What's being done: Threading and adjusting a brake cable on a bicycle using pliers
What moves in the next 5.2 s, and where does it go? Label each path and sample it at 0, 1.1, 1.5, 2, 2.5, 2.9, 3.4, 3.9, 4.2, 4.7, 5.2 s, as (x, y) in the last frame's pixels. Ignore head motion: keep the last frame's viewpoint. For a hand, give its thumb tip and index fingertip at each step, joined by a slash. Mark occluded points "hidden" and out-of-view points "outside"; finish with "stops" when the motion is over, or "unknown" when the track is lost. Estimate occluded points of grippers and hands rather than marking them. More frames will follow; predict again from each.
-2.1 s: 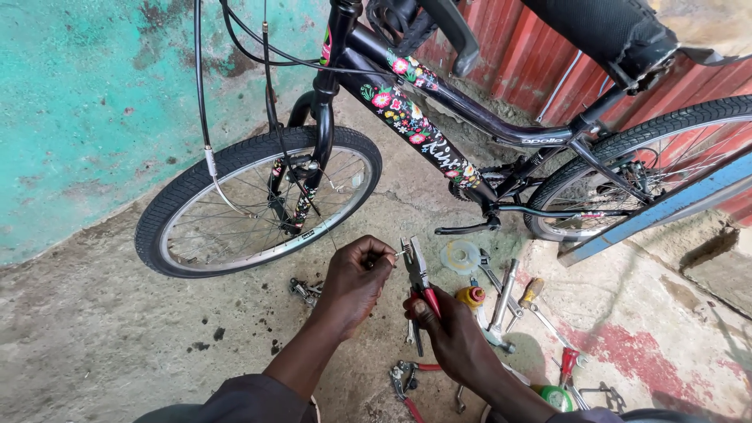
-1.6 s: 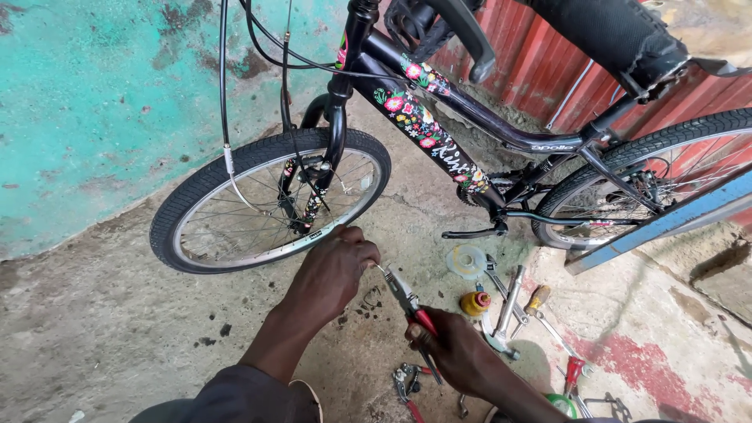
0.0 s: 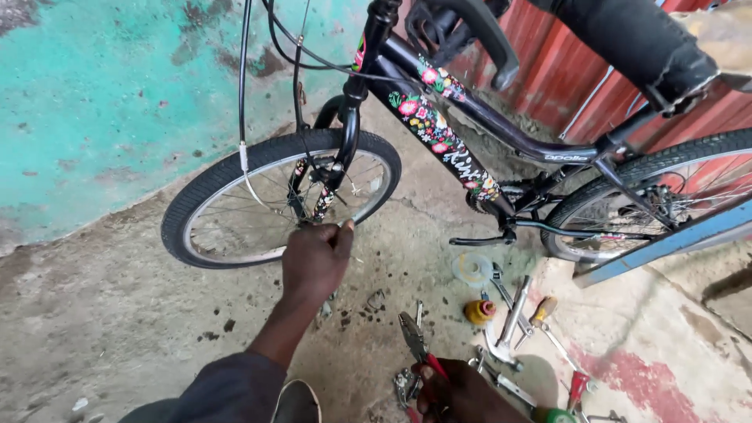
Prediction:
red-handled pliers: (421, 350) (408, 338) (402, 335) (404, 335) (400, 383) (410, 345) (455, 305) (462, 303) (466, 301) (478, 295) (475, 306)
brake cable with black housing: (343, 244) (363, 265) (371, 280) (377, 285) (347, 244) (366, 261) (409, 292) (418, 300) (422, 300) (417, 292) (420, 294)
curved metal brake noodle: hidden (412, 408) (408, 405) (433, 419) hidden hidden hidden (435, 371) (440, 377) hidden hidden
left hand: (346, 227)/(337, 257) (374, 246)/(351, 270) (384, 258)/(357, 283) (387, 262)/(364, 287) (338, 212)/(329, 239) (381, 245)/(360, 275) (422, 280)/(403, 308) (435, 288)/(408, 304) (428, 309)/(430, 306) (433, 300)/(429, 305) (438, 308)/(438, 301)
right hand: (427, 372)/(416, 376) (413, 356)/(395, 348) (412, 361)/(392, 360) (411, 359)/(388, 351) (419, 392)/(393, 385) (414, 370)/(395, 368) (420, 324)/(428, 308) (436, 315)/(431, 329) (448, 307)/(437, 320) (438, 315)/(444, 297) (449, 304)/(451, 304)

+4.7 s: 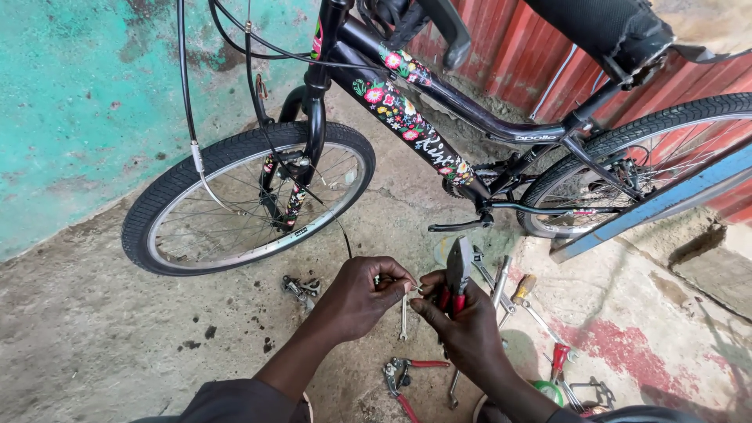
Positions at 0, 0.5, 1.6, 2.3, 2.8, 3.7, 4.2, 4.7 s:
red-handled pliers: (456, 282) (452, 293) (461, 281) (482, 267) (474, 268) (454, 291) (437, 298) (440, 298)
brake cable with black housing: (395, 283) (397, 285) (401, 282) (402, 286) (399, 282) (394, 290) (384, 299) (377, 273)
curved metal brake noodle: hidden hidden hidden (449, 322) (444, 323) (432, 342) (421, 360) (434, 365)
left hand: (411, 290)/(407, 295) (417, 298)/(416, 291) (421, 292)/(415, 292) (410, 303)/(413, 289) (412, 290)/(412, 296) (403, 300)/(399, 299) (394, 315)/(389, 308) (391, 288)/(389, 281)
right hand: (417, 304)/(422, 286) (427, 293)/(429, 293) (423, 296)/(427, 288) (455, 270)/(449, 272) (447, 276)/(439, 261) (425, 307)/(418, 307) (413, 319)/(405, 319) (421, 312)/(415, 303)

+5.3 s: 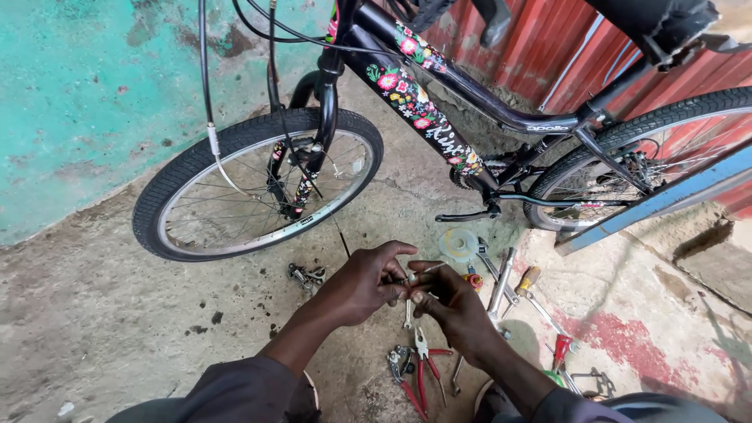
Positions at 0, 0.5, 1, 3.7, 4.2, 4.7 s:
brake cable with black housing: (399, 280) (406, 280) (382, 272) (378, 292) (384, 278) (391, 261)
curved metal brake noodle: (425, 271) hidden hidden (427, 290) hidden hidden
left hand: (402, 295)/(414, 253) (406, 307)/(414, 278) (384, 280)/(388, 274) (372, 298)/(366, 294) unknown
right hand: (414, 296)/(411, 270) (424, 289)/(424, 287) (457, 285)/(454, 285) (429, 296)/(432, 296) unknown

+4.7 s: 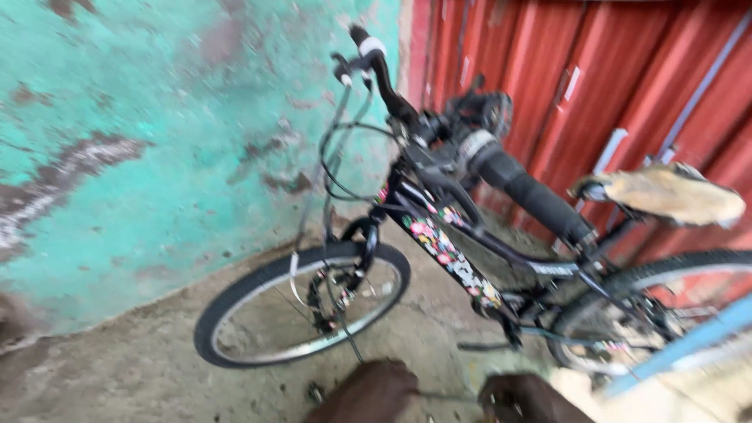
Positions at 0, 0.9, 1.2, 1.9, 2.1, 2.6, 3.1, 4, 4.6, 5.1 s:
brake cable with black housing: (418, 394) (406, 398) (438, 400) (436, 393) (420, 382) (372, 346) (398, 372) (394, 372) outside (424, 405)
curved metal brake noodle: hidden (518, 393) (486, 389) (466, 393) (468, 384) (476, 378) (484, 373) (513, 371) (473, 388) (452, 404)
left hand: (398, 418)/(398, 417) (394, 407)/(384, 413) (441, 419)/outside (439, 399)/(439, 402) (421, 387)/(419, 400) (373, 351)/(379, 360) (396, 378)/(397, 389) (393, 376)/(389, 389) outside (440, 422)/outside

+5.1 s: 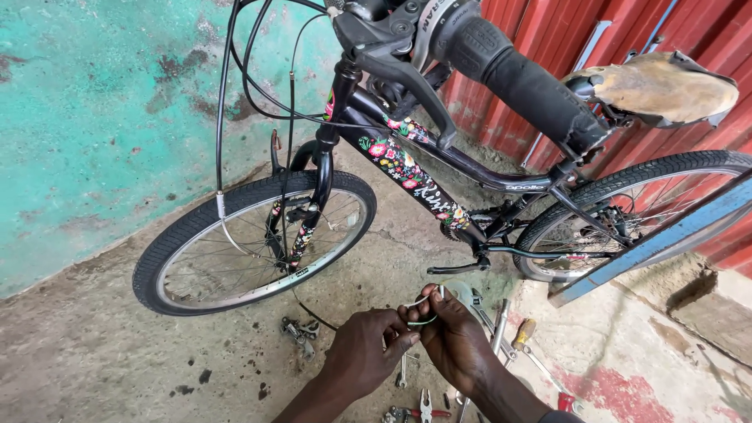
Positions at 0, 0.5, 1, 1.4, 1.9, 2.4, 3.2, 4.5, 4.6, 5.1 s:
brake cable with black housing: (395, 323) (397, 322) (380, 303) (386, 312) (393, 313) (381, 306) (371, 291) (383, 309) (383, 312) (380, 318)
curved metal brake noodle: (423, 320) (419, 321) (464, 283) hidden hidden hidden (424, 298) hidden hidden hidden
red-handled cable cutters: (396, 416) (396, 416) (396, 416) (396, 416) (396, 416) (396, 416) (396, 416) (424, 392) (441, 380) (443, 388)
left hand: (411, 338)/(399, 342) (408, 329)/(406, 333) (383, 305)/(380, 318) (383, 311)/(385, 324) (387, 313)/(391, 323) (390, 310)/(392, 318) (375, 288)/(375, 298) (370, 322)/(374, 321) (372, 322)/(376, 320) (372, 330)/(380, 323)
right hand: (437, 291)/(425, 295) (423, 298)/(411, 304) (468, 275)/(463, 277) (452, 284)/(445, 279) (429, 309)/(425, 308) (408, 326)/(406, 324) (437, 282)/(434, 262) (451, 403)/(461, 391) (451, 403)/(462, 392) outside

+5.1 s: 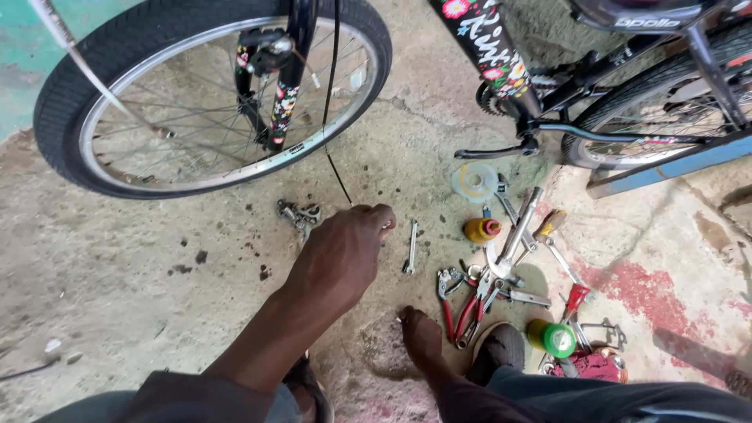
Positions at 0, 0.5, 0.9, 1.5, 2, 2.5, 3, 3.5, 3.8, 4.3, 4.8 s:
brake cable with black housing: (383, 226) (387, 203) (385, 175) (356, 179) (343, 176) (353, 178) (358, 174) (362, 177) (363, 178) (359, 177) (381, 190)
curved metal brake noodle: hidden hidden hidden hidden hidden (479, 176) (471, 198) (469, 201) (467, 195) (458, 196) (451, 202)
small metal cable ferrule: (398, 320) (405, 299) hidden hidden hidden hidden (450, 208) (484, 227) hidden (476, 237) hidden
left hand: (370, 241)/(382, 231) (385, 212)/(399, 224) (425, 190)/(432, 185) (399, 192)/(400, 178) (389, 186)/(387, 171) (393, 182)/(395, 171) (383, 171)/(401, 164) (392, 176)/(407, 169) (399, 179)/(409, 172) (401, 184)/(405, 169) (423, 210)/(417, 202)
right hand: (403, 319)/(405, 316) (398, 272)/(399, 271) (443, 220)/(448, 203) (450, 216)/(440, 207) (494, 186)/(479, 176) (490, 183)/(485, 182) (495, 194)/(483, 199) (494, 193)/(479, 199) (492, 190)/(480, 195) (470, 199)/(463, 196) (431, 224)/(438, 201)

